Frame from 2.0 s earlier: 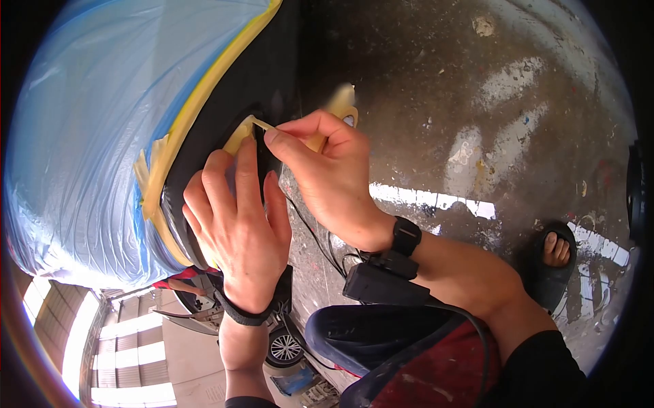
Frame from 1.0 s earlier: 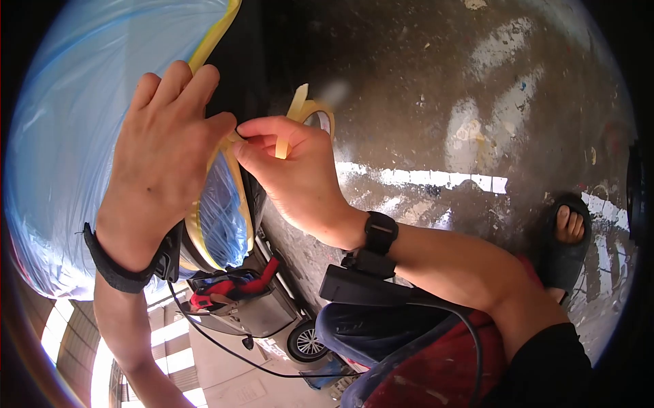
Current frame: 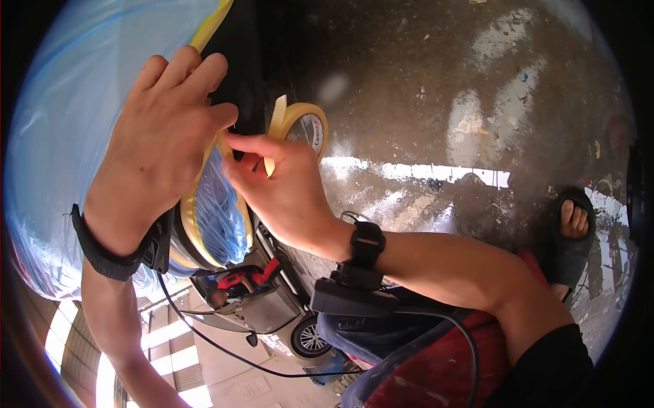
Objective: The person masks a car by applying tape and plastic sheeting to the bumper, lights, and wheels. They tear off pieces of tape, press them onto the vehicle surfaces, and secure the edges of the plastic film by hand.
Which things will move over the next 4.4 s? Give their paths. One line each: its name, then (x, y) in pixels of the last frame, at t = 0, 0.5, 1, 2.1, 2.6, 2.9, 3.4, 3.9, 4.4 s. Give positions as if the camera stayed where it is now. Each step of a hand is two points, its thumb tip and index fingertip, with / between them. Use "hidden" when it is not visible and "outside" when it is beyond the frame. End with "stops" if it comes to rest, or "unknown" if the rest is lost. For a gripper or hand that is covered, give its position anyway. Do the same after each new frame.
beige masking tape roll: (298, 137) (339, 169) (308, 173) (330, 139) (321, 128) (308, 120) (295, 117) (291, 113) (291, 111)
short piece of beige masking tape: hidden hidden hidden (239, 214) (253, 211) (244, 200) (218, 125) stops
left hand: (209, 131)/(211, 124) (220, 159)/(229, 147) (237, 212)/(232, 162) (210, 219)/(213, 213) (236, 206)/(250, 201) (221, 200)/(234, 187) (208, 197)/(190, 169) (208, 198)/(191, 167) (204, 199)/(188, 164)
right hand: (228, 167)/(229, 144) (284, 191)/(281, 187) (282, 254)/(288, 252) (319, 144)/(306, 127) (285, 230)/(267, 222) (274, 217)/(272, 206) (226, 139)/(234, 137) (222, 137)/(230, 135) (221, 136)/(228, 135)

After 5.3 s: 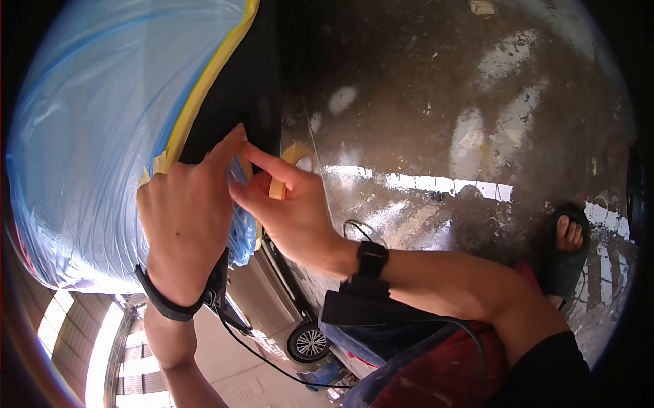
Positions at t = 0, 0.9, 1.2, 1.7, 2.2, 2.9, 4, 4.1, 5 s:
beige masking tape roll: (293, 170) (318, 185) (318, 171) (325, 134) (332, 131) (311, 124) (314, 121) (318, 130) (314, 168)
short piece of beige masking tape: hidden hidden (278, 196) (266, 191) (268, 207) (240, 141) (240, 132) stops
left hand: (212, 168)/(234, 133) (278, 206)/(269, 192) (261, 205)/(253, 201) (239, 194)/(244, 186) (242, 200)/(259, 197) (209, 207)/(211, 197) (222, 169)/(233, 137) (223, 170)/(234, 139) (235, 180)/(242, 142)
right hand: (235, 185)/(237, 158) (310, 249)/(318, 250) (298, 198)/(300, 191) (303, 195)/(262, 99) (292, 223)/(285, 220) (245, 153)/(247, 148) (247, 160)/(245, 144) (251, 170)/(247, 148) (272, 187)/(260, 134)

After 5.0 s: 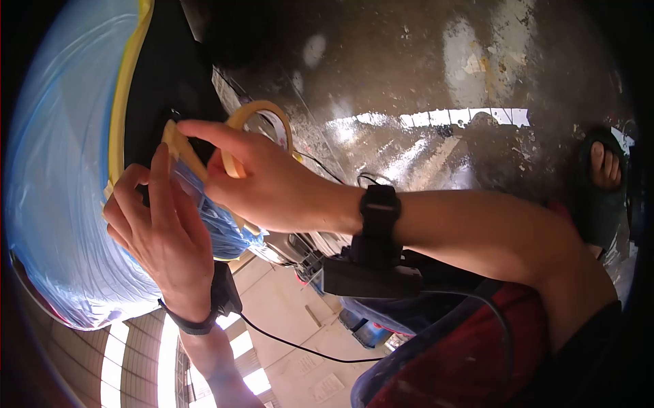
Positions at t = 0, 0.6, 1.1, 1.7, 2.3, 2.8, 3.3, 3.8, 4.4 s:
beige masking tape roll: (257, 139) (290, 201) (322, 226) (369, 205) (382, 210) (382, 206) (390, 203) (380, 215) (321, 260)
left hand: (174, 184)/(165, 143) (194, 195)/(200, 159) (240, 224)/(239, 206) (281, 249)/(278, 246) (255, 226)/(237, 226) (241, 223)/(232, 223) (254, 233)/(251, 224) (261, 220)/(229, 223) (334, 254)/(328, 247)
right hand: (210, 179)/(187, 124) (254, 236)/(227, 191) (299, 258)/(277, 246) (345, 233)/(332, 228) (360, 238)/(350, 233) (358, 232)/(348, 226) (374, 228)/(372, 218) (378, 236)/(377, 230) (342, 280)/(347, 276)

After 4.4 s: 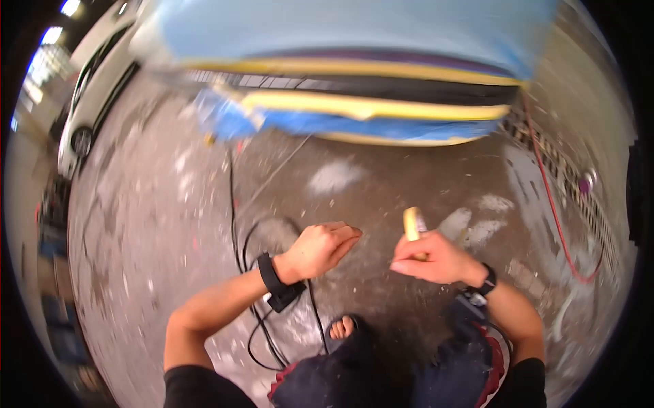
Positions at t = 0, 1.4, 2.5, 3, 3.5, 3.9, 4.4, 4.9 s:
beige masking tape roll: (415, 231) hidden hidden (449, 313) (406, 221) (370, 201) (304, 212) (296, 191)
blue masking film roll with yellow end: hidden hidden (473, 314) (473, 314) (334, 204) (277, 200) (247, 193) (225, 167)

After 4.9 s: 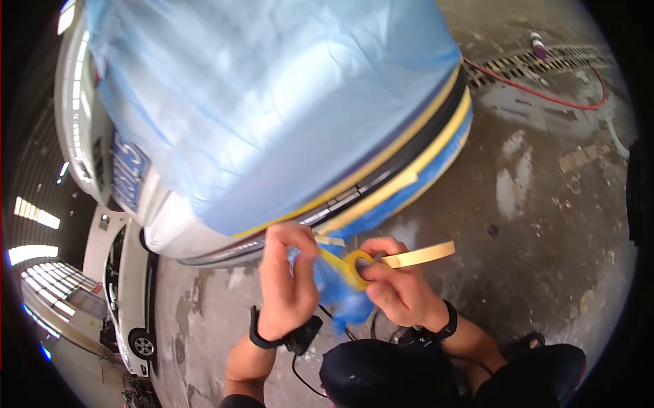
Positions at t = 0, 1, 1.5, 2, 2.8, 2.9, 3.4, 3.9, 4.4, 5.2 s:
beige masking tape roll: (419, 256) (425, 231) (421, 233) (431, 234) (430, 242) (426, 238) (427, 241) (423, 253) (440, 238) (442, 243)
blue masking film roll with yellow end: (356, 284) (367, 237) (362, 236) (377, 237) (395, 245) (392, 241) (391, 241) (389, 241) (403, 238) (422, 269)
blue plastic sheet with yellow taped edge: (329, 277) (227, 142) (214, 142) (223, 153) (232, 173) (237, 173) (240, 173) (235, 172) (235, 173) (248, 174)
left hand: (307, 244)/(304, 248) (347, 224)/(356, 206) (342, 191)/(351, 183) (350, 197)/(356, 189) (357, 206)/(359, 197) (371, 223)/(378, 214) (400, 238)/(398, 230) (395, 226)/(393, 225) (392, 236)/(387, 231) (398, 252)/(404, 244)
right hand: (362, 296)/(361, 279) (364, 227)/(369, 241) (355, 227)/(364, 238) (372, 229)/(379, 243) (389, 241)/(394, 247) (386, 236)/(391, 246) (397, 241)/(397, 241) (405, 226)/(398, 236) (404, 235)/(412, 235) (413, 244)/(414, 244)

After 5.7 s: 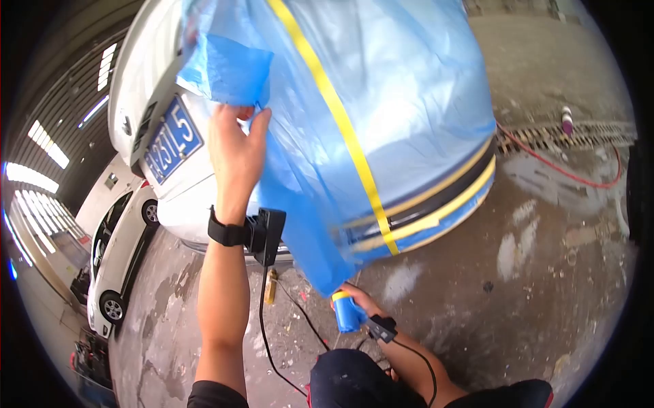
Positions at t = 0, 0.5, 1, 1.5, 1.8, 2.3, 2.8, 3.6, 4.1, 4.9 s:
beige masking tape roll: hidden hidden hidden (201, 262) (220, 278) (290, 302) (297, 300) (311, 298) (398, 293) (396, 294)
blue masking film roll with yellow end: (345, 311) (313, 334) (270, 366) (212, 300) (232, 314) (306, 331) (318, 335) (323, 334) (401, 332) (395, 329)
blue plastic sheet with yellow taped edge: (291, 153) (296, 157) (303, 148) (273, 166) stops
short piece of beige masking tape: hidden hidden hidden hidden hidden (277, 315) (157, 191) hidden hidden hidden
left hand: (270, 108)/(245, 109) (168, 182)/(167, 186) (155, 189)/(155, 191) (201, 284)/(193, 260) (218, 294)/(213, 289) (267, 315)/(265, 312) (155, 195)/(154, 198) (302, 306)/(296, 288) (379, 238)/(379, 236) (385, 217)/(386, 213)
right hand: (340, 283)/(331, 293) (304, 311)/(303, 315) (242, 363)/(251, 365) (208, 308)/(210, 303) (222, 320)/(227, 316) (286, 312)/(290, 317) (299, 314)/(302, 318) (305, 311)/(301, 289) (394, 293)/(387, 279) (394, 287)/(387, 285)

